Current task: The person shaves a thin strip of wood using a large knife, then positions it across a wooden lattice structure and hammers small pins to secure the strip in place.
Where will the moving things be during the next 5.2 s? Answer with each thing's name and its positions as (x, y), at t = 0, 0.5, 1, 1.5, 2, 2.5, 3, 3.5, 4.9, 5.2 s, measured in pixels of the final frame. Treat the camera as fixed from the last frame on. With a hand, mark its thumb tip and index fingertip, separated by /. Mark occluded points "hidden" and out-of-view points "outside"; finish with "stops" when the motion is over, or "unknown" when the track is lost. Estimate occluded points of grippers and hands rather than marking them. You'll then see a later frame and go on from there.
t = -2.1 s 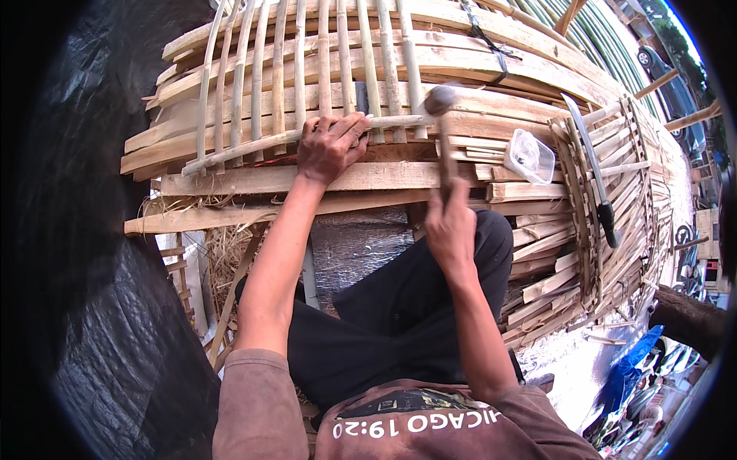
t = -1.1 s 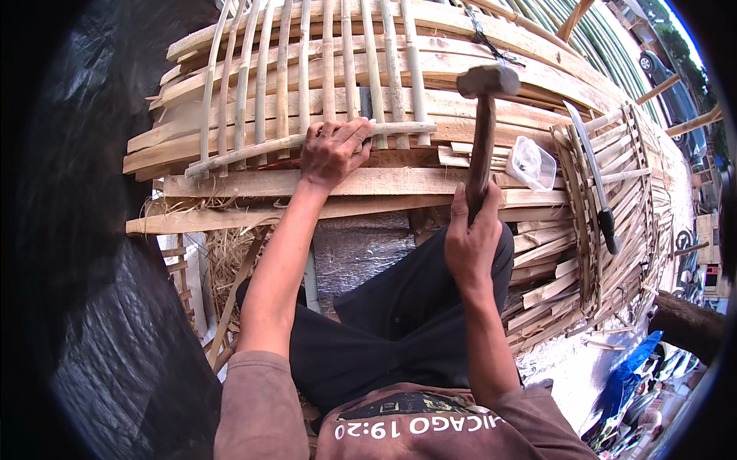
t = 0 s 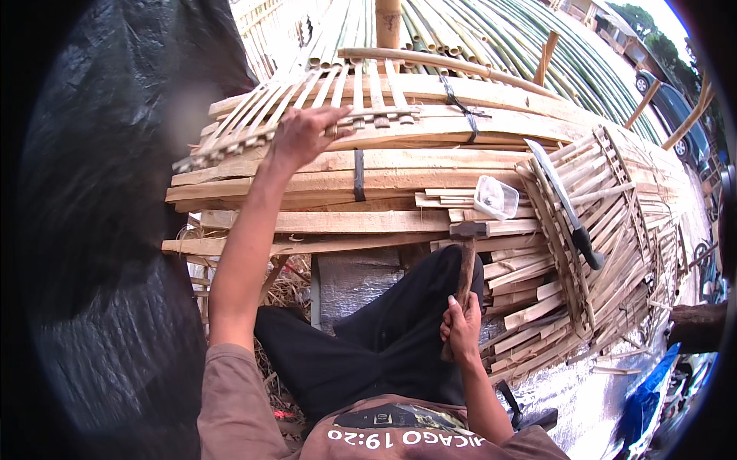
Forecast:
wooden-handled hammer: (465, 274) (464, 273) (465, 272) (463, 273) (463, 272) (463, 272) (462, 270) (461, 269) (494, 397) (483, 397)
bamboo lattice panel: (311, 97) (302, 74) (300, 75) (288, 62) (294, 52) (317, 121) (325, 128) stops
left hand: (350, 132)/(353, 112) (339, 84)/(339, 63) (338, 87)/(338, 66) (314, 38)/(318, 25) (285, 28)/(284, 16) (347, 173)/(359, 161) (375, 197)/(378, 171) (376, 201)/(379, 173) (240, 205)/(234, 205) (237, 206)/(236, 205)
right hand: (452, 296)/(455, 300) (449, 297)/(452, 298) (450, 297)/(453, 299) (451, 297)/(454, 300) (451, 297)/(454, 300) (451, 297)/(454, 301) (450, 300)/(454, 302) (450, 300)/(457, 305) (484, 417)/(494, 409) (474, 416)/(484, 409)

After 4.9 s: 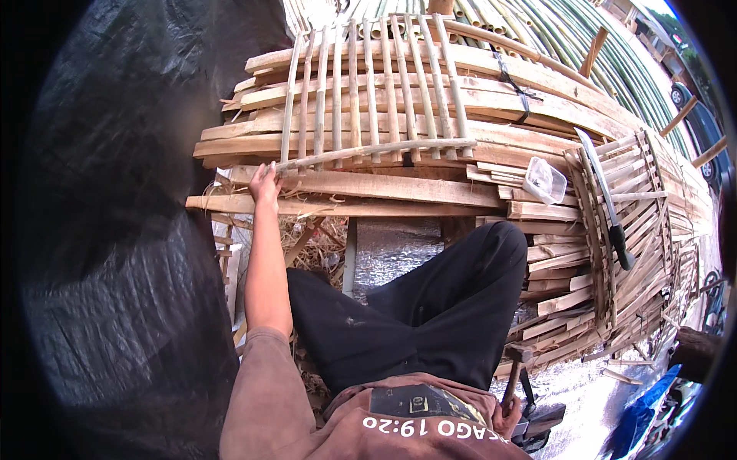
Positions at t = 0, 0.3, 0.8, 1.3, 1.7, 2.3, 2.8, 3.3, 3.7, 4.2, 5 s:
bamboo lattice panel: (371, 90) (371, 94) (371, 91) (369, 96) (377, 101) (378, 107) (376, 108) (370, 103) (358, 104) (368, 116) (403, 68)
left hand: (272, 165)/(265, 165) (269, 166)/(268, 165) (269, 164)/(268, 166) (261, 172)/(257, 165) (256, 176)/(254, 169) (266, 191)/(270, 183) (267, 193)/(274, 187) (245, 181)/(249, 174) (207, 184)/(210, 173) (221, 210)/(228, 201) (260, 168)/(268, 159)
right hand: (497, 404)/(508, 397) (487, 402)/(497, 395) (486, 402)/(500, 393) (489, 403)/(503, 394) (502, 381)/(514, 368) (538, 185)/(536, 183) (542, 188)/(541, 188) (544, 185)/(544, 182) (556, 192)/(558, 190) (470, 168)/(468, 169) (500, 116)/(499, 116)

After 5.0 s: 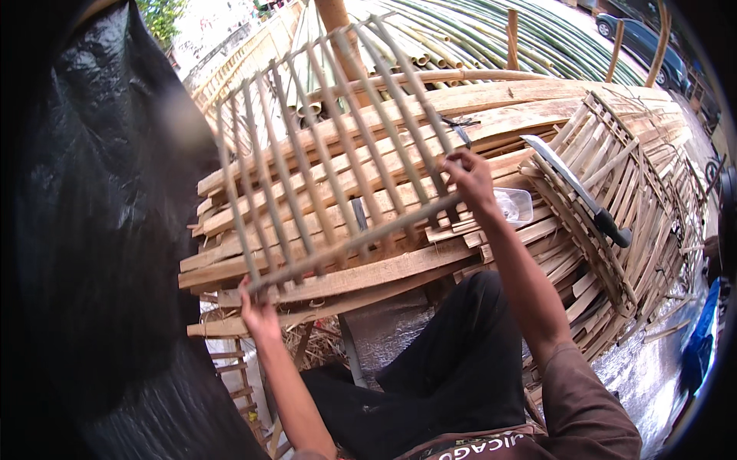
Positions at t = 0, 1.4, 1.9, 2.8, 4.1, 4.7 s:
wooden-handled hammer: (536, 415) (536, 415) (536, 415) (536, 415) (521, 340) (342, 264)
bamboo lattice panel: (332, 155) (364, 155) (370, 149) (380, 158) (378, 147) (363, 153)
left hand: (240, 290)/(245, 279) (305, 241)/(303, 229) (312, 236)/(309, 233) (303, 233)/(301, 231) (315, 238)/(306, 235) (317, 237)/(313, 236)
right hand: (443, 164)/(442, 162) (316, 240)/(318, 233) (319, 240)/(318, 234) (548, 345)/(548, 337) (516, 369)/(525, 360) (371, 287)/(379, 278)

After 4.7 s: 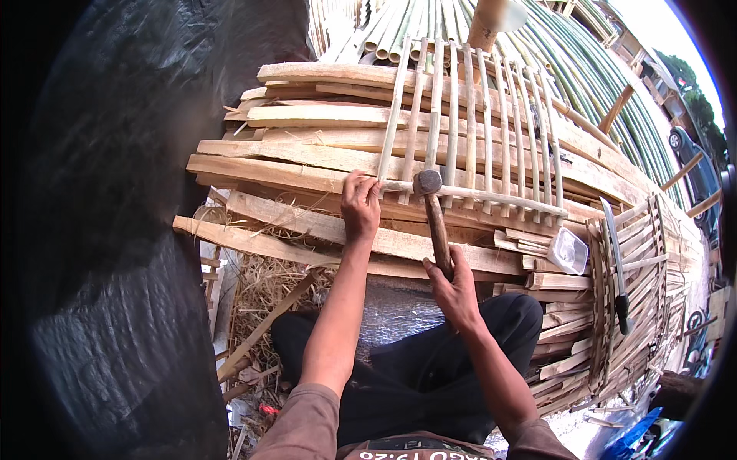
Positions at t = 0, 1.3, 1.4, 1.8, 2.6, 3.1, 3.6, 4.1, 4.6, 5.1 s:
wooden-handled hammer: (438, 230) (409, 192) (406, 192) (399, 198) (405, 200) (402, 202) (409, 201) (406, 193) (400, 205) (406, 190)
right hand: (427, 263)/(437, 257) (410, 226)/(421, 216) (408, 227)/(419, 217) (403, 230)/(415, 223) (405, 231)/(417, 226) (405, 228)/(416, 223) (410, 231)/(421, 228) (406, 226)/(417, 222) (403, 227)/(415, 222) (410, 221)/(422, 217)

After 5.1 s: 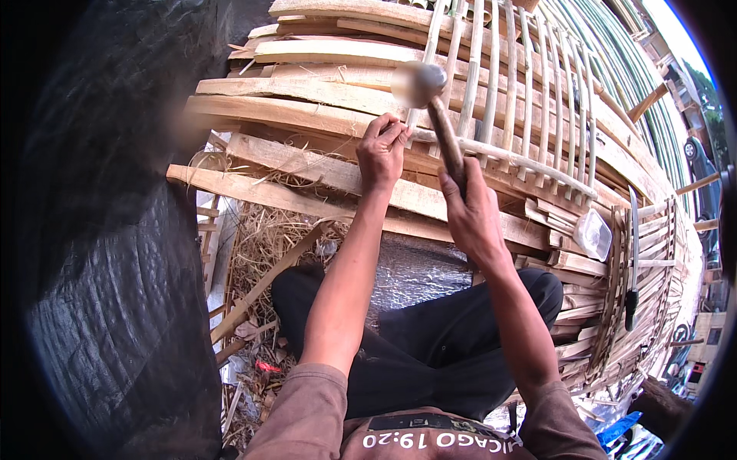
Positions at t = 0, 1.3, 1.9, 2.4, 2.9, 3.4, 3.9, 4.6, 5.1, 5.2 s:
wooden-handled hammer: (447, 140) (454, 168) (447, 161) (445, 161) (439, 158) (443, 154) (445, 159) (444, 129) (456, 131) (451, 135)
left hand: (408, 129)/(404, 123) (401, 131)/(399, 121) (381, 115)/(378, 105) (383, 114)/(375, 112) (380, 114)/(374, 112) (382, 114)/(372, 111) (384, 113)/(376, 113) (378, 114)/(371, 107) stops
right hand: (441, 176)/(454, 173) (449, 195)/(457, 191) (440, 187)/(449, 184) (439, 185)/(447, 183) (438, 181)/(446, 178) (444, 181)/(451, 181) (442, 183)/(449, 182) (448, 156)/(455, 161) (453, 163)/(460, 167) (449, 167)/(457, 171)

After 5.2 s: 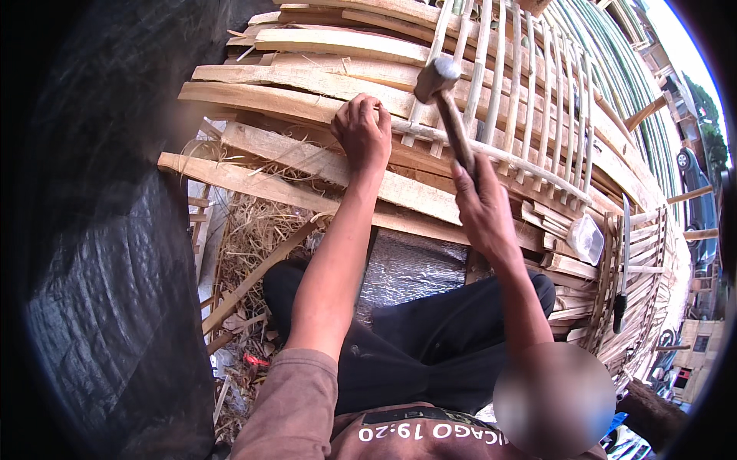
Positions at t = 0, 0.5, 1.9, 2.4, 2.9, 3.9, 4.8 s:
wooden-handled hammer: (457, 136) (469, 125) (452, 145) (468, 143) (478, 187) (477, 120) (502, 117)
right hand: (454, 167)/(460, 171) (465, 155)/(466, 161) (453, 169)/(457, 175) (463, 173)/(465, 183) (471, 212)/(473, 216) (469, 157)/(468, 171) (492, 156)/(488, 167)

